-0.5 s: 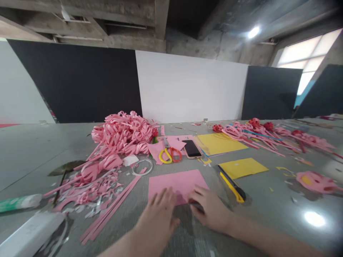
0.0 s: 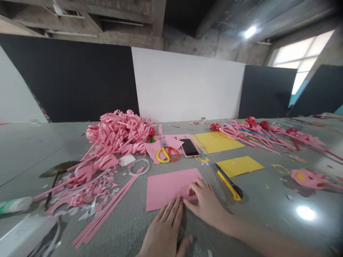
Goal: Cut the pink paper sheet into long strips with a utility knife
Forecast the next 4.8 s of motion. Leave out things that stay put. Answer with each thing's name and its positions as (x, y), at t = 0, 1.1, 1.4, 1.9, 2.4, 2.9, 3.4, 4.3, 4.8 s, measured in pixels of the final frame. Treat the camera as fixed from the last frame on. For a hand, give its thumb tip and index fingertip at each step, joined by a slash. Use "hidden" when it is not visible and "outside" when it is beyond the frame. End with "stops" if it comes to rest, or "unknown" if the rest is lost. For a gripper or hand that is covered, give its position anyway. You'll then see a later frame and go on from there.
pink paper sheet: (175, 188) (177, 188) (177, 188) (184, 203) (179, 212) (179, 216) (180, 214) (183, 214) (183, 214)
yellow and black utility knife: (230, 185) (230, 185) (230, 185) (230, 185) (230, 185) (230, 185) (230, 185) (209, 183) (199, 175)
left hand: (193, 238)/(185, 204) (193, 239)/(184, 204) (190, 239)/(185, 203) (185, 226)/(183, 210) (167, 217)/(172, 202) (166, 219)/(176, 205) (161, 219)/(172, 203) (166, 222)/(181, 204) (168, 220)/(181, 204)
right hand: (188, 199)/(190, 195) (216, 196)/(204, 190) (217, 190)/(204, 190) (196, 203)/(188, 198) (196, 242)/(189, 232) (186, 218)/(177, 204) (188, 211)/(183, 195) (203, 172)/(196, 175) (208, 186)/(196, 165)

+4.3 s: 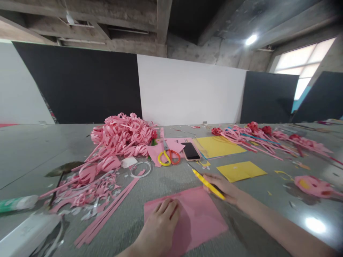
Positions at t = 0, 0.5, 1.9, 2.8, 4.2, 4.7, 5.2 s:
pink paper sheet: (184, 218) (184, 218) (184, 218) (181, 219) (177, 222) stops
yellow and black utility knife: (210, 186) (200, 178) (200, 175) (213, 175) (213, 182) stops
left hand: (166, 225)/(181, 207) (168, 223)/(182, 207) (167, 225)/(181, 207) (192, 218)/(193, 206) (187, 214)/(195, 202) stops
right hand: (204, 175)/(197, 178) (209, 190)/(197, 168) (207, 178)/(201, 169) (212, 168)/(207, 162) (197, 189)/(203, 187) stops

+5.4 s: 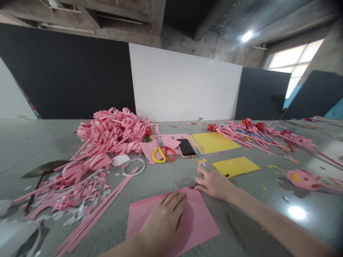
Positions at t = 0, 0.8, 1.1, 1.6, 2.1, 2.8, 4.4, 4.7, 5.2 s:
yellow and black utility knife: (212, 180) (214, 179) (215, 179) (216, 180) (218, 180) (218, 173) (219, 208) (220, 208) (215, 196)
right hand: (196, 187)/(201, 183) (198, 186)/(203, 183) (199, 186)/(204, 183) (201, 186)/(206, 183) (203, 185)/(208, 183) (203, 170)/(208, 175) (196, 177)/(202, 194) (195, 178)/(201, 195) (202, 171)/(204, 179)

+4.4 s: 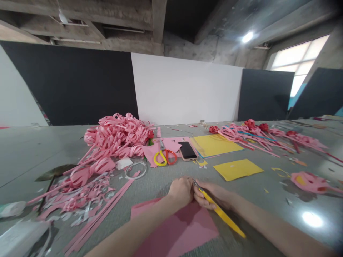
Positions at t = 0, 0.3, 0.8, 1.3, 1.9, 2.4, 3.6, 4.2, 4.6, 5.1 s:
pink paper sheet: hidden hidden (175, 220) (177, 221) (177, 223) (178, 222) (170, 216) (162, 219) stops
yellow and black utility knife: (219, 211) (220, 211) (215, 199) (212, 197) (212, 197) (211, 193) (210, 199) (203, 180) stops
right hand: (196, 180)/(202, 197) (195, 181)/(201, 198) (202, 174)/(204, 182) (194, 185)/(199, 181) (195, 185)/(199, 181) (195, 186)/(200, 180) (200, 172)/(197, 179) (191, 182)/(185, 180) (191, 186)/(186, 184) (191, 186)/(187, 186)

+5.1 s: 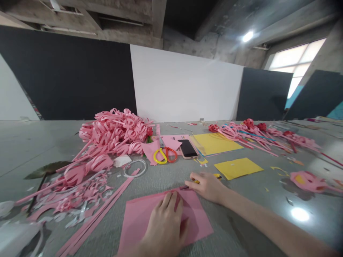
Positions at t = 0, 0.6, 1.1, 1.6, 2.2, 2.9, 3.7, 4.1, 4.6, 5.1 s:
pink paper sheet: (165, 219) (165, 220) (165, 220) (165, 220) (165, 220) (165, 220) (168, 223) (167, 224) (165, 226) (168, 220)
yellow and black utility knife: (204, 181) (205, 182) (207, 182) (208, 181) (209, 180) (211, 180) (207, 200) (205, 202) (204, 204) (210, 196)
left hand: (183, 218)/(184, 201) (183, 219)/(183, 201) (181, 219)/(182, 199) (181, 219)/(182, 200) (181, 219)/(182, 199) (180, 217)/(186, 203) (175, 188)/(178, 192) (175, 187)/(177, 195) (181, 183)/(178, 192) (174, 209)/(182, 206)
right hand: (192, 185)/(188, 184) (194, 185)/(187, 184) (195, 184)/(190, 184) (196, 184)/(191, 184) (196, 183)/(192, 183) (198, 183)/(192, 182) (189, 197)/(192, 187) (190, 200)/(193, 190) (189, 204)/(190, 194) (196, 194)/(197, 186)

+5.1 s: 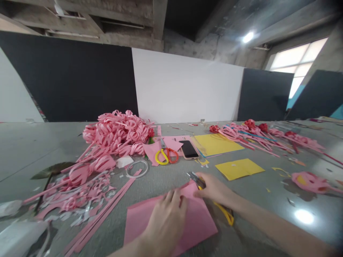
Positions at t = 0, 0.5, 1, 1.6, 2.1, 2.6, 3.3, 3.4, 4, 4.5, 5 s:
yellow and black utility knife: (211, 196) (209, 177) (204, 184) (203, 183) (205, 184) (206, 183) (209, 183) (209, 182) (211, 181) (214, 191) (212, 199)
left hand: (176, 209)/(183, 206) (183, 216)/(182, 205) (181, 215)/(182, 202) (181, 215)/(183, 204) (178, 215)/(182, 202) (177, 215)/(182, 203) (177, 216)/(182, 203) (178, 216)/(182, 203) (179, 216)/(183, 208) (167, 186)/(171, 187) (166, 184)/(169, 189)
right hand: (197, 194)/(198, 187) (195, 176)/(195, 175) (191, 189)/(183, 184) (190, 189)/(184, 186) (191, 189)/(184, 187) (193, 188)/(186, 186) (195, 187)/(189, 186) (195, 187)/(190, 186) (197, 186)/(190, 183) (194, 184)/(195, 179) (196, 194)/(199, 189)

